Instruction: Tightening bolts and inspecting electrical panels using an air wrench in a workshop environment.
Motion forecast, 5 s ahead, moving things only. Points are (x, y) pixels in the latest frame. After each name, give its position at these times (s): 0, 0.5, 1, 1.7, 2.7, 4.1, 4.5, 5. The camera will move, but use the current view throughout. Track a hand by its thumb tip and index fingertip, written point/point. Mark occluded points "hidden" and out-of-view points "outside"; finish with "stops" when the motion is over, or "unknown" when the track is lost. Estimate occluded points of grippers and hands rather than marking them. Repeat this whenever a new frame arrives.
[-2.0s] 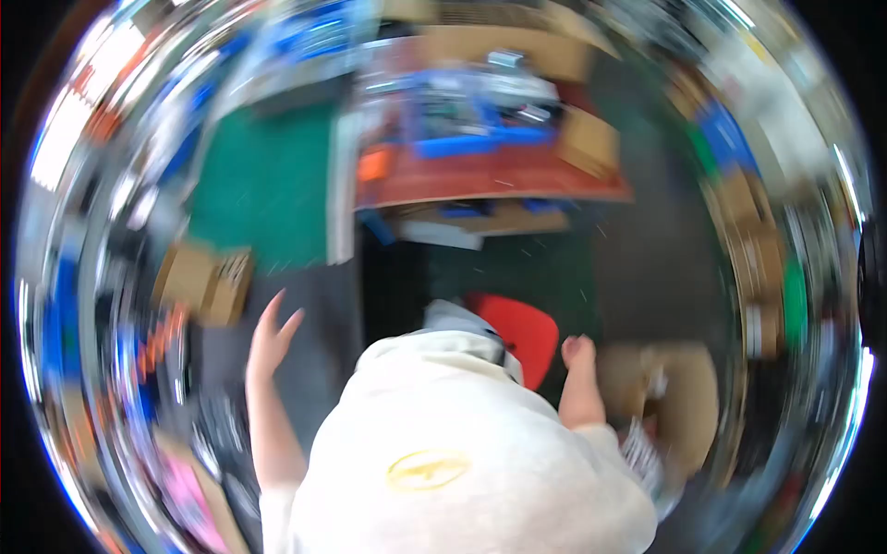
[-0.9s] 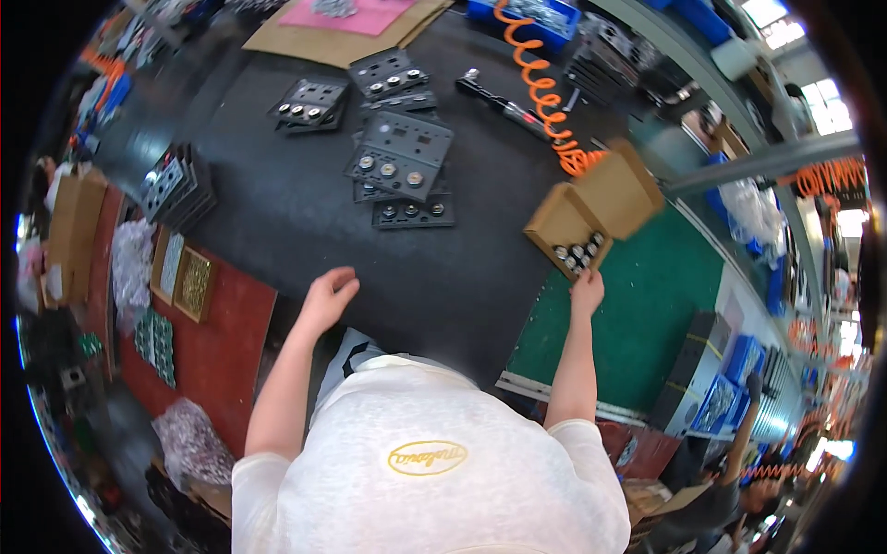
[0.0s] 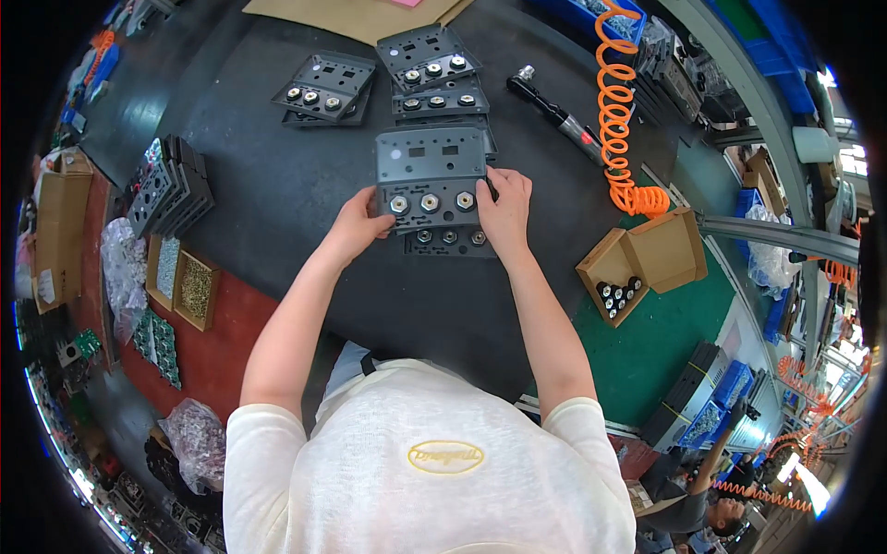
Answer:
air ratchet wrench with orange coiled hose: (557, 115) (557, 115) (562, 113) (309, 341) (438, 258) (435, 251) (433, 257) (415, 263)
dark gray panel with three terminals: (431, 177) (322, 228) (325, 237) (275, 279) (340, 231) stops
left hand: (391, 217)/(387, 194) (289, 244)/(293, 239) (312, 271)/(287, 261) (302, 328)/(321, 317) (299, 229)/(288, 221) (312, 216)/(296, 212) stops
right hand: (482, 185)/(486, 166) (549, 140)/(576, 113) (568, 148)/(582, 140) (383, 357)/(365, 309) (455, 304)/(464, 292) (463, 294)/(470, 276) (461, 300)/(467, 283) (448, 297)/(449, 279)

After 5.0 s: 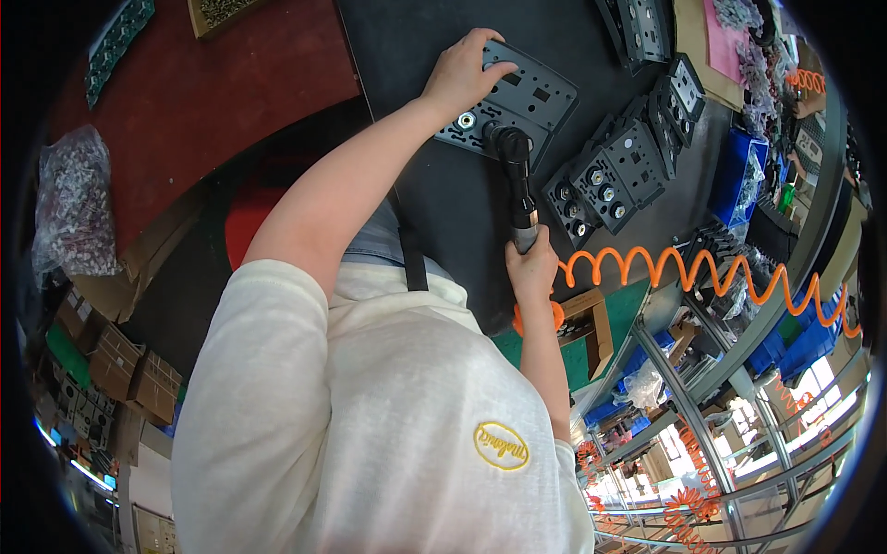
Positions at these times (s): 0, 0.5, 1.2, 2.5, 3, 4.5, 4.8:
air ratchet wrench with orange coiled hose: (518, 188) (515, 187) (502, 180) (508, 187) (591, 246) hidden (495, 243)
dark gray panel with three terminals: (507, 104) (508, 104) (509, 107) (502, 87) (475, 57) stops
dark gray panel with three terminals: (619, 175) (619, 175) (619, 175) (619, 175) (626, 171) (460, 159) (462, 158)
left hand: (513, 67)/(497, 39) (515, 66)/(499, 38) (516, 68)/(499, 39) (507, 50)/(493, 25) (626, 149)/(613, 121) (452, 127)/(437, 86) (450, 125)/(433, 83)
right hand: (514, 240)/(530, 229) (506, 239)/(523, 231) (496, 234)/(512, 223) (497, 238)/(513, 230) (550, 272)/(559, 279) unknown

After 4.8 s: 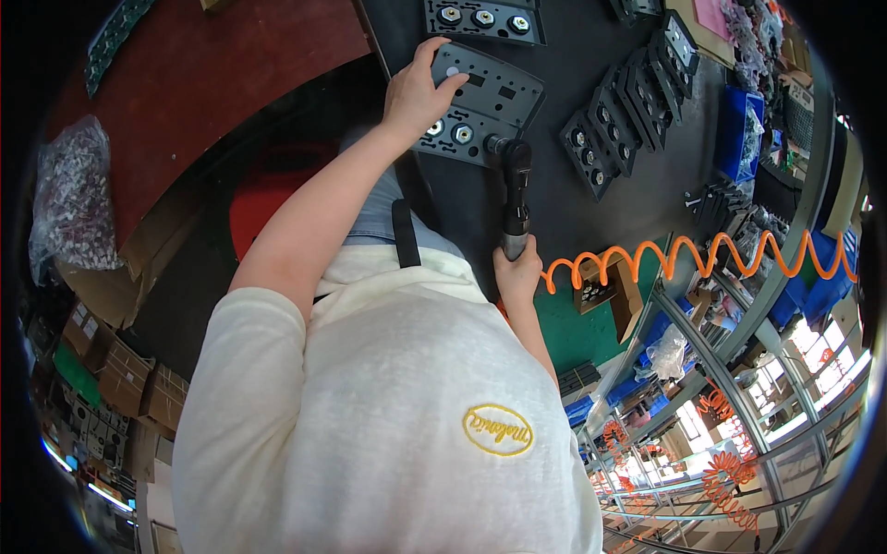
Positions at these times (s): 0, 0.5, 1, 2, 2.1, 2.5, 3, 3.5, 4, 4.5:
air ratchet wrench with orange coiled hose: (516, 199) (499, 185) (494, 188) (491, 183) (488, 185) (485, 187) (483, 192) (539, 195) (585, 216) (547, 220)
dark gray panel with three terminals: (478, 105) (481, 106) (482, 107) (490, 112) (489, 111) (489, 114) (489, 122) outside outside outside
dark gray panel with three terminals: (619, 122) (619, 122) (619, 122) (619, 122) (619, 122) (619, 122) (619, 122) (619, 122) (614, 121) (529, 123)
left hand: (464, 75)/(444, 38) (468, 79)/(451, 41) (470, 79)/(456, 43) (475, 86)/(461, 54) (475, 86)/(460, 54) (478, 85)/(462, 53) (481, 92)/(470, 61) outside (593, 99)/(577, 82) (476, 108)/(481, 87)
right hand: (503, 248)/(518, 239) (504, 234)/(520, 219) (493, 236)/(508, 224) (497, 231)/(511, 219) (493, 233)/(507, 221) (489, 236)/(504, 223) (494, 242)/(507, 228) (519, 241)/(536, 235) (547, 249)/(556, 251) (529, 263)/(541, 259)

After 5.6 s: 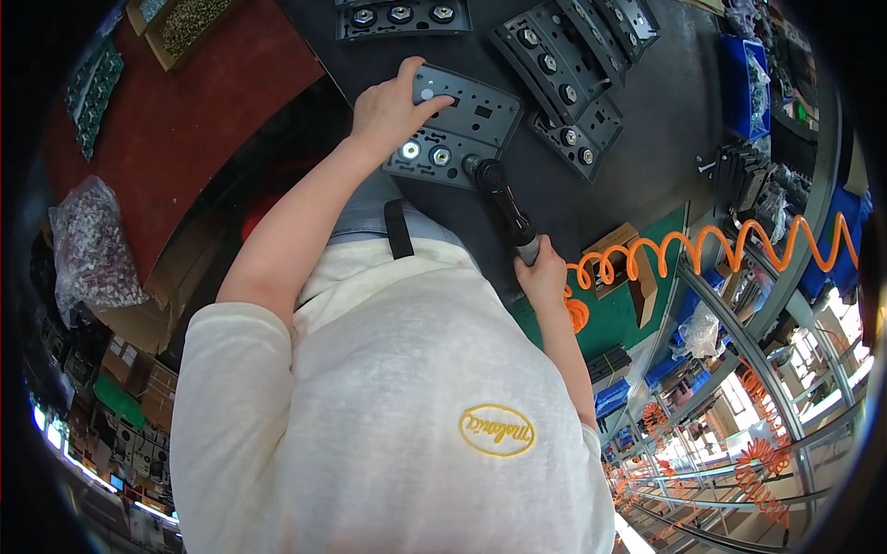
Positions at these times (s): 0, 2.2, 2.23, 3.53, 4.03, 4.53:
air ratchet wrench with orange coiled hose: (510, 211) (486, 204) (483, 201) (457, 191) (470, 201) (530, 204)
dark gray panel with three terminals: (452, 127) (453, 128) (449, 127) (452, 141) (446, 140) (382, 65)
left hand: (448, 100)/(416, 64) (460, 98)/(436, 63) (457, 97)/(433, 62) (464, 107)/(453, 75) (455, 107)/(441, 77) (343, 10)/(346, 21)
right hand: (520, 257)/(533, 244) (491, 250)/(504, 237) (491, 249)/(504, 235) (475, 241)/(486, 227) (480, 251)/(491, 235) (505, 253)/(513, 248)

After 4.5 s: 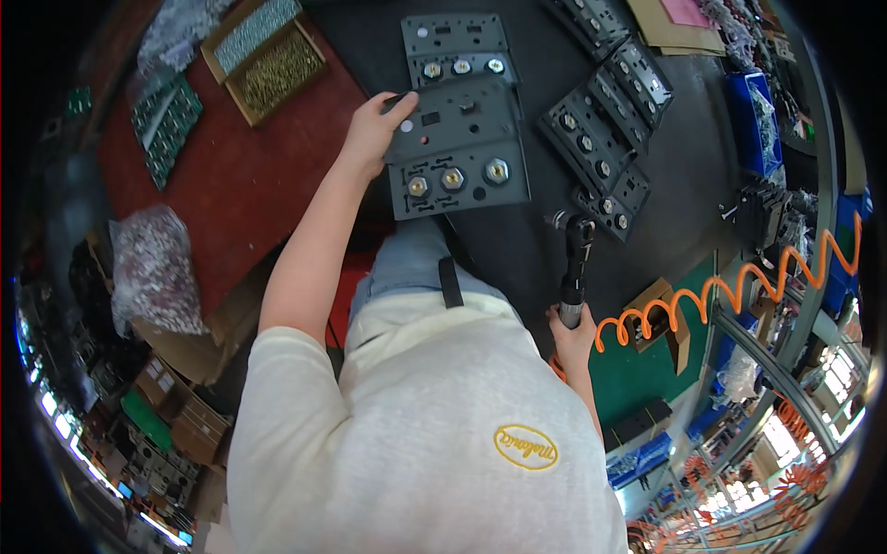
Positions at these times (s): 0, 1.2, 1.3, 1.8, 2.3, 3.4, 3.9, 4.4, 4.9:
air ratchet wrench with orange coiled hose: (575, 267) (529, 233) (528, 232) (545, 280) (591, 335) (581, 334) (563, 345) (563, 348) (561, 339)
dark gray panel with three terminals: hidden (496, 93) (495, 70) (479, 57) (479, 57) (479, 57) (479, 57) (479, 57) hidden
dark gray panel with three terminals: (455, 148) (463, 31) (457, 19) (455, 6) (455, 6) (455, 6) (455, 6) (455, 6) hidden
dark gray panel with three terminals: (618, 204) (618, 204) (618, 204) (618, 204) (589, 240) (568, 281) (568, 283) (569, 287) (561, 284)
left hand: (419, 96)/(419, 105) (456, 112)/(498, 74) (458, 91)/(494, 52) (549, 192)/(542, 176) (536, 227)/(537, 218) (527, 257)/(538, 232) (565, 259)/(558, 230) (574, 250)/(571, 223) (566, 255)/(559, 231)
right hand: (555, 311)/(561, 307) (526, 285)/(528, 273) (526, 286)/(528, 272) (534, 330)/(541, 319) (558, 369)/(562, 363) (556, 374)/(564, 368) (543, 383)/(552, 376) (545, 384)/(555, 376) (548, 374)/(560, 369)

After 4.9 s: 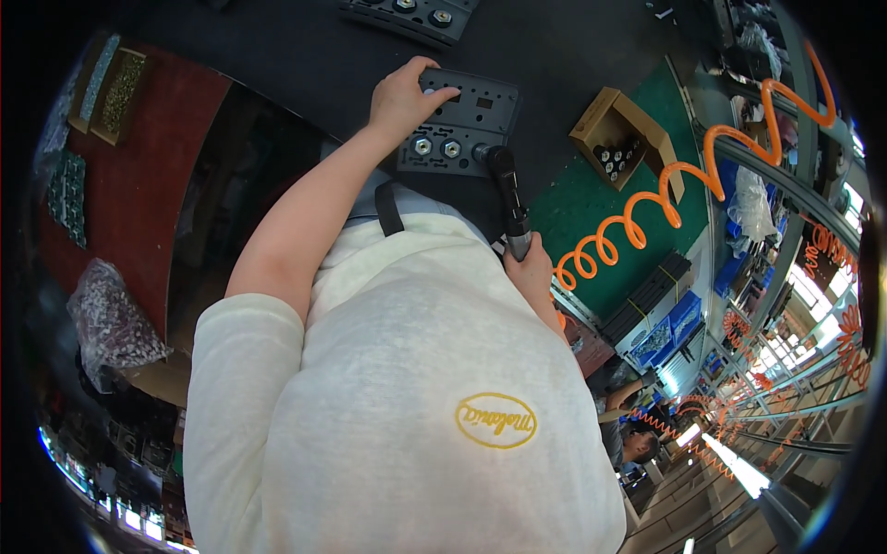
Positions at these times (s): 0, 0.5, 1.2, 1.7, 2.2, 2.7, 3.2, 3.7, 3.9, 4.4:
air ratchet wrench with orange coiled hose: (510, 201) (511, 202) (497, 200) (495, 193) (485, 189) (475, 184) (471, 182) (468, 186) (479, 191) (569, 140)
dark gray panel with three terminals: (459, 123) (460, 123) (461, 120) (462, 123) (463, 121) (466, 120) (466, 119) (471, 128) (459, 127) (377, 86)
left hand: (455, 91)/(436, 71) (459, 89)/(439, 66) (460, 89)/(438, 65) (461, 91)/(443, 66) (465, 88)/(447, 63) (460, 89)/(438, 65) (460, 89)/(437, 64) (466, 97)/(448, 70) (452, 90)/(431, 63) (317, 71)/(322, 62)

